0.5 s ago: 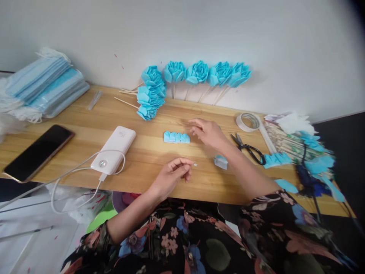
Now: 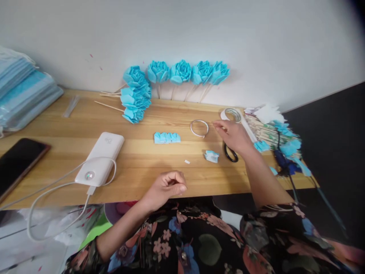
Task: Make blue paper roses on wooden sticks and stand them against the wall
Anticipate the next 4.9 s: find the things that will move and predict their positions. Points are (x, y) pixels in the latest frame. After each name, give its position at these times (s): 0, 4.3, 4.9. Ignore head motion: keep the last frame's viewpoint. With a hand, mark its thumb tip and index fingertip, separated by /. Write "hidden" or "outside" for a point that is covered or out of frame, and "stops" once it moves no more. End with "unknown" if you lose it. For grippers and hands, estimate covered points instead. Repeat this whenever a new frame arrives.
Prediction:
long jagged blue paper offcut: (262, 145) (277, 144) (275, 142)
right hand: (217, 128)/(211, 124) (281, 156)/(276, 148) (260, 169)/(257, 163)

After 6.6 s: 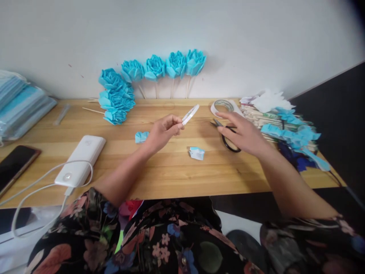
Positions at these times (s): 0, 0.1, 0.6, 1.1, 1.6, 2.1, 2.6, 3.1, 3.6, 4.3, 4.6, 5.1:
thin, nearly empty tape ring: (190, 115) (189, 117) (182, 126) (185, 128) (200, 105) (199, 106) (226, 88) (224, 106) stops
small folded blue and white paper piece: (197, 154) (197, 154) (197, 154) (197, 154) (197, 154) (197, 154) (197, 154) (197, 154) (197, 154) (190, 134) (177, 124) (172, 134)
left hand: (184, 126)/(182, 128) (182, 127)/(179, 129) (173, 116)/(177, 128) (180, 132)/(177, 134) (156, 105)/(162, 101) (143, 102)/(150, 103) (141, 106)/(143, 110) (142, 105)/(144, 110) (145, 103)/(147, 111) (142, 110)/(147, 109) (142, 125)/(145, 124) (146, 131)/(143, 135)
right hand: (219, 129)/(213, 115) (208, 122)/(200, 107) (191, 128)/(188, 128) (191, 130)/(188, 130) (202, 116)/(197, 116) (199, 116)/(195, 117) (216, 105)/(216, 105) (223, 109)/(221, 111) (202, 129)/(201, 130) (187, 132)/(189, 130) (175, 122)/(173, 119) (168, 123)/(162, 121)

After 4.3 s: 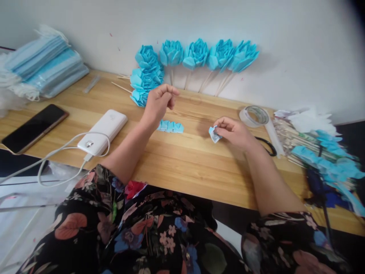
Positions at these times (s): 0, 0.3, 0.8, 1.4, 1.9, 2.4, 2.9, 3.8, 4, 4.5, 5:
thin, nearly empty tape ring: (257, 115) (257, 115) (257, 115) (257, 115) (257, 115) (257, 115) (257, 115) (257, 115) (257, 115) (253, 114) (226, 111)
white double-sided tape roll: (254, 117) (254, 117) (254, 117) (254, 117) (254, 117) (254, 117) (254, 117) (254, 117) (254, 117) (251, 117) (200, 128)
strip of folded blue paper petals: (171, 127) (171, 127) (171, 127) (172, 130) (170, 122) (176, 110) (180, 117) (177, 119) (174, 118) stops
small folded blue and white paper piece: (215, 134) (204, 120) (195, 128) stops
left hand: (172, 96)/(178, 96) (166, 112)/(169, 112) (167, 118)/(162, 122) (161, 123)/(160, 126) (160, 101)/(166, 101) (170, 103)/(166, 111) (175, 109)/(169, 116) (173, 111)/(166, 118) (165, 113)/(161, 121) (181, 109)/(182, 110) (209, 120)/(209, 116)
right hand: (212, 131)/(213, 129) (202, 118)/(199, 114) (194, 116)/(187, 112) (175, 122)/(171, 123) (175, 118)/(174, 119) (180, 105)/(182, 105) (178, 106)/(181, 110) (183, 103)/(179, 103) (219, 97)/(212, 93) (252, 119)/(245, 120) (228, 126)/(220, 128)

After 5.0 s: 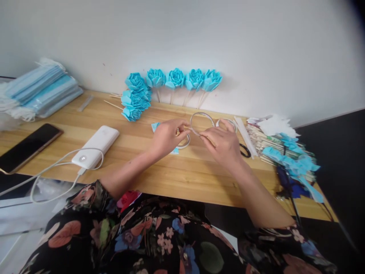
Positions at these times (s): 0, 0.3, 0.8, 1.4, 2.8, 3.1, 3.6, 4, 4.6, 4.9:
thin, nearly empty tape ring: (202, 123) (193, 125) (172, 108) (182, 111) (201, 113) (198, 128) (202, 139) (189, 142) stops
white double-sided tape roll: (181, 139) (181, 139) (202, 123) (201, 127) hidden (226, 125) stops
small folded blue and white paper piece: (175, 150) (175, 150) (191, 131) (191, 135) (188, 141) (177, 150) (177, 150) (181, 160) (183, 164) (182, 164)
left hand: (188, 131)/(189, 128) (181, 122)/(179, 126) (160, 115)/(158, 120) (172, 119)/(169, 122) (191, 141)/(188, 127) (178, 151)/(187, 143) (176, 151)/(180, 140) (179, 156)/(179, 159) (179, 158)/(180, 162) (170, 146)/(172, 147)
right hand: (203, 135)/(198, 138) (207, 127)/(201, 124) (203, 132)/(202, 132) (206, 139)/(205, 139) (221, 119)/(212, 112) (206, 132)/(204, 125) (207, 140)/(205, 135) (197, 146)/(192, 144) (188, 166)/(185, 165) (193, 168)/(184, 168)

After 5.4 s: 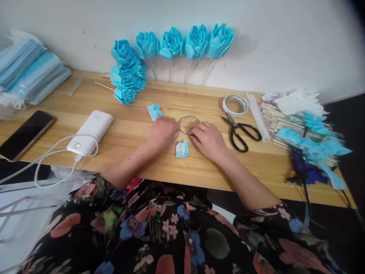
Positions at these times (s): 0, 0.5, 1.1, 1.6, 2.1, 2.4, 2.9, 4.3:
thin, nearly empty tape ring: (189, 125) (195, 121) (233, 127) (309, 115) (132, 208) (110, 184) hidden hidden
white double-sided tape roll: (235, 105) (235, 105) (235, 105) (235, 105) (235, 105) (235, 105) (235, 105) (196, 89)
left hand: (177, 129)/(175, 134) (182, 130)/(181, 133) (174, 120)/(177, 117) (177, 124)/(175, 128) (124, 212)/(133, 209) (111, 190)/(109, 196) (121, 191)/(123, 196) (171, 69)/(180, 83)
right hand: (190, 135)/(188, 135) (198, 131)/(196, 133) (236, 141)/(234, 141) (319, 133)/(318, 135) (138, 197)/(137, 200) (156, 168)/(154, 166) (266, 101)/(259, 99) (236, 40)/(213, 76)

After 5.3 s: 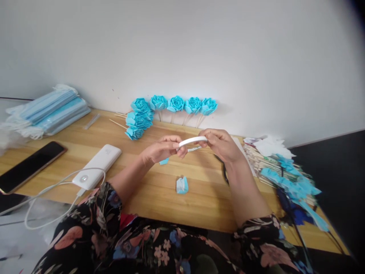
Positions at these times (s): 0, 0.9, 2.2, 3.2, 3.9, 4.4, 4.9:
white double-sided tape roll: (193, 143) (192, 144) (189, 134) (193, 148) (191, 148) (199, 139) (198, 140)
left hand: (181, 145)/(180, 152) (182, 147)/(183, 152) (185, 138)/(190, 141) (190, 150)/(190, 155) (190, 155)/(188, 156) (188, 139)/(185, 142) (190, 146)/(188, 148)
right hand: (206, 134)/(201, 145) (203, 135)/(202, 147) (203, 129)/(198, 129) (195, 143)/(193, 148) (194, 144)/(192, 148) (200, 144)/(198, 146) (198, 148)/(197, 147)

